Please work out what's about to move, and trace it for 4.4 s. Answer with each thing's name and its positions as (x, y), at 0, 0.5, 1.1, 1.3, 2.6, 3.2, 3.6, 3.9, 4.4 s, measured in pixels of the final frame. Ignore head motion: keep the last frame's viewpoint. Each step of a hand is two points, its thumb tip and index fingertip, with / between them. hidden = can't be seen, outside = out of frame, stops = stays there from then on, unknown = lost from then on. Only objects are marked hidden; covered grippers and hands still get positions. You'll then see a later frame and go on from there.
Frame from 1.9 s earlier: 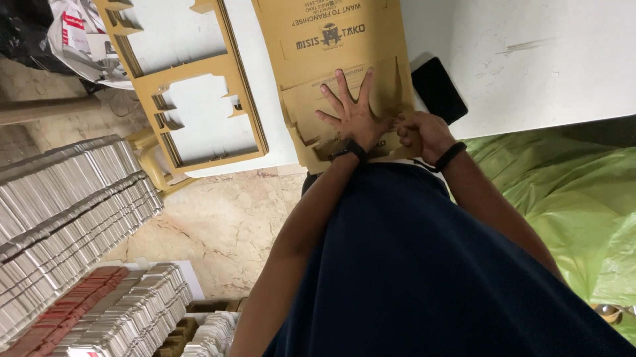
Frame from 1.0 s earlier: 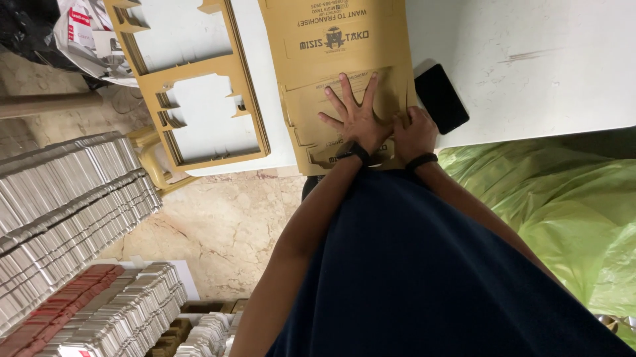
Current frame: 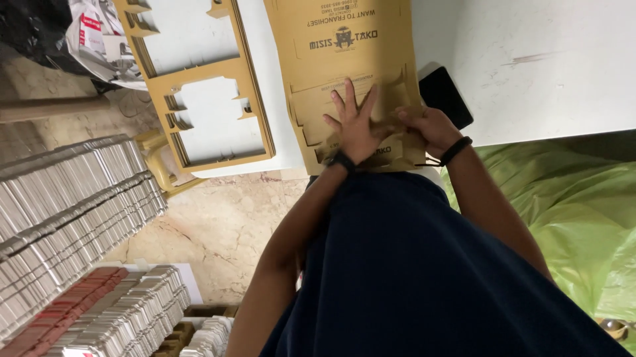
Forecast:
brown printed die-cut box blank: (356, 121) (352, 123) (366, 132) (435, 150) hidden hidden hidden hidden hidden
brown cardboard die-cut outer frame: (348, 75) (344, 73) (350, 66) (351, 57) (372, 40) (403, 91) (364, 69) (341, 61) (345, 61)
brown printed die-cut box blank: (343, 22) (341, 22) (351, 9) outside (383, 141) (337, 158) (360, 148) (339, 119) (343, 115)
left hand: (390, 131)/(376, 87) (380, 148)/(374, 150) (375, 140)/(367, 141) (374, 132)/(364, 136) (399, 94)/(403, 86) unknown
right hand: (393, 113)/(398, 117) (434, 137)/(435, 140) (386, 152)/(391, 146) (456, 163)/(462, 156) (527, 61)/(527, 70) (409, 132)/(424, 118) (423, 110)/(420, 107) (390, 102)/(396, 95) (386, 106)/(396, 97)

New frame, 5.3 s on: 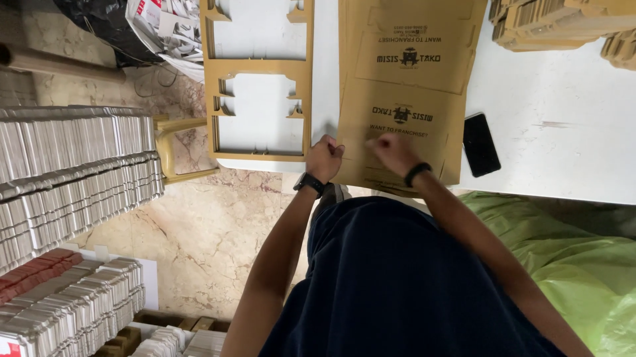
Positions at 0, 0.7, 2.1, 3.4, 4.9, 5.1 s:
left hand: (341, 147)/(336, 148) (344, 135)/(338, 137) (369, 108)/(358, 119) (357, 100)/(344, 90) (418, 121)/(411, 76) (425, 126)/(417, 75)
right hand: (376, 142)/(383, 152) (351, 127)/(358, 153) (364, 119)/(366, 138) (443, 154)/(450, 157) (424, 141)/(430, 145) (433, 152)/(446, 137)

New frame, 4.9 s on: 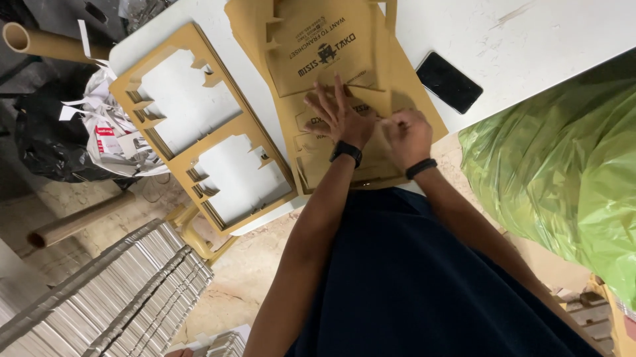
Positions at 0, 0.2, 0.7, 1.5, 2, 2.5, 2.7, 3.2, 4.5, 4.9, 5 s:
brown cardboard die-cut outer frame: (335, 87) (336, 84) (333, 86) (333, 82) (336, 83) (335, 83) (330, 85) (332, 83) (195, 157) (172, 194) (168, 191)
left hand: (368, 106)/(333, 74) (376, 109)/(336, 72) (392, 127)/(342, 75) (384, 126)/(341, 79) (377, 130)/(338, 87) (319, 107)/(296, 71) (309, 108)/(286, 77) (301, 112)/(286, 90) (163, 219)/(107, 214) (150, 232)/(123, 219) (146, 226)/(118, 213)
right hand: (385, 121)/(393, 121) (402, 123)/(405, 102) (398, 135)/(402, 129) (394, 145)/(399, 125) (406, 172)/(410, 150) (404, 165)/(409, 141) (404, 165)/(409, 141) (413, 166)/(420, 143) (284, 125)/(254, 82) (219, 185)/(216, 142) (217, 180)/(212, 139)

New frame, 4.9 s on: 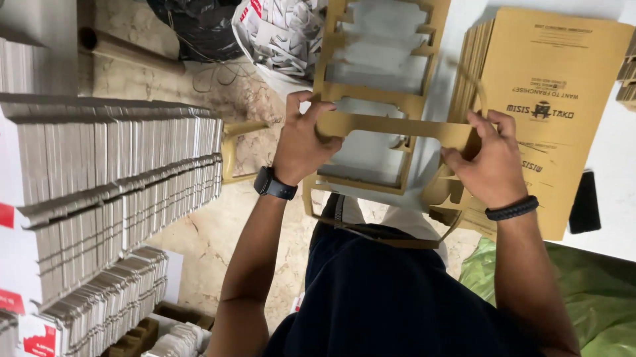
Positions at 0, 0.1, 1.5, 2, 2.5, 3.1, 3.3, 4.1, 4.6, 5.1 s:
brown cardboard die-cut outer frame: (397, 126) (393, 120) (372, 96) stops
brown printed die-cut box blank: (517, 183) (517, 183) (517, 183) (496, 191) (562, 216) outside outside outside hidden hidden
brown printed cardboard sheets with silver backing: (542, 124) (542, 124) (542, 124) (542, 124) (542, 124) (542, 124) (542, 124) (542, 124) (530, 128) (534, 133)
left hand: (336, 138)/(334, 111) (334, 131)/(332, 102) (373, 122)/(364, 90) (457, 200)/(444, 182) (500, 201)/(491, 182) (592, 212)/(591, 216) outside (482, 206)/(452, 193) (467, 199)/(446, 195) (473, 211)/(458, 201)
right hand: (446, 151)/(471, 115) (443, 146)/(466, 110) (458, 139)/(482, 125) (501, 229)/(529, 235) (596, 231)/(617, 221) outside outside outside outside (569, 239)/(579, 221)

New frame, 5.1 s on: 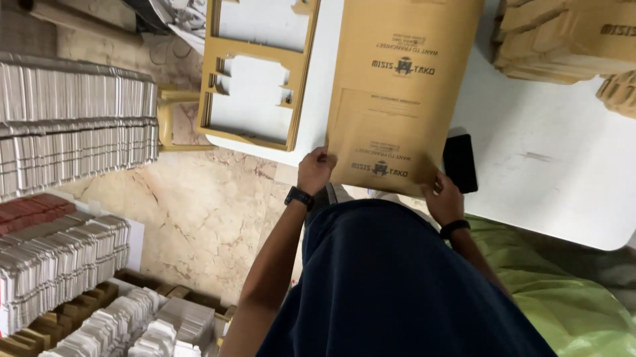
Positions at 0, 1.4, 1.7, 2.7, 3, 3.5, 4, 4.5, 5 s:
brown printed cardboard sheets with silver backing: (399, 84) (416, 58) (407, 84) (401, 87) (401, 83) (399, 90) stops
left hand: (337, 157)/(331, 149) (365, 66)/(353, 67) (360, 68)/(351, 77) (331, 134)/(340, 132) (346, 146)/(342, 130) (336, 184)/(330, 145) (338, 161)/(330, 162) (344, 156)/(333, 158) (343, 158)/(335, 158)
right hand: (418, 184)/(438, 171) (474, 59)/(474, 65) (460, 74)/(461, 89) (461, 166)/(451, 154) (430, 170)/(444, 159) (412, 197)/(423, 159) (345, 168)/(353, 181) (340, 164)/(351, 176) (351, 166)/(356, 175)

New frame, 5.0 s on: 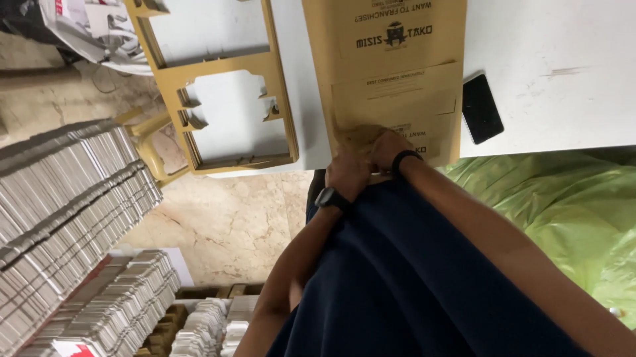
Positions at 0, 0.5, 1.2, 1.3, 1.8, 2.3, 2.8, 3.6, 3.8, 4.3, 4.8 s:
brown printed cardboard sheets with silver backing: (395, 61) (396, 58) (393, 55) (396, 57) (393, 57) (393, 60) (392, 63) (394, 59) (402, 51) (393, 54) (416, 63)
left hand: (359, 158)/(350, 159) (354, 132)/(340, 142) (347, 129)/(337, 147) (343, 129)/(339, 145) (348, 133)/(340, 145) (349, 127)/(342, 140) (357, 129)/(344, 141) (355, 120)/(348, 127) (367, 127)/(364, 126) (364, 160)/(338, 144) (379, 165)/(349, 141)
right hand: (368, 161)/(376, 167) (360, 136)/(372, 148) (352, 142)/(369, 150) (354, 139)/(368, 149) (363, 133)/(366, 144) (364, 135)/(369, 143) (366, 133)/(371, 139) (369, 133)/(373, 142) (367, 119)/(373, 128) (368, 133)/(375, 138) (473, 119)/(458, 122)

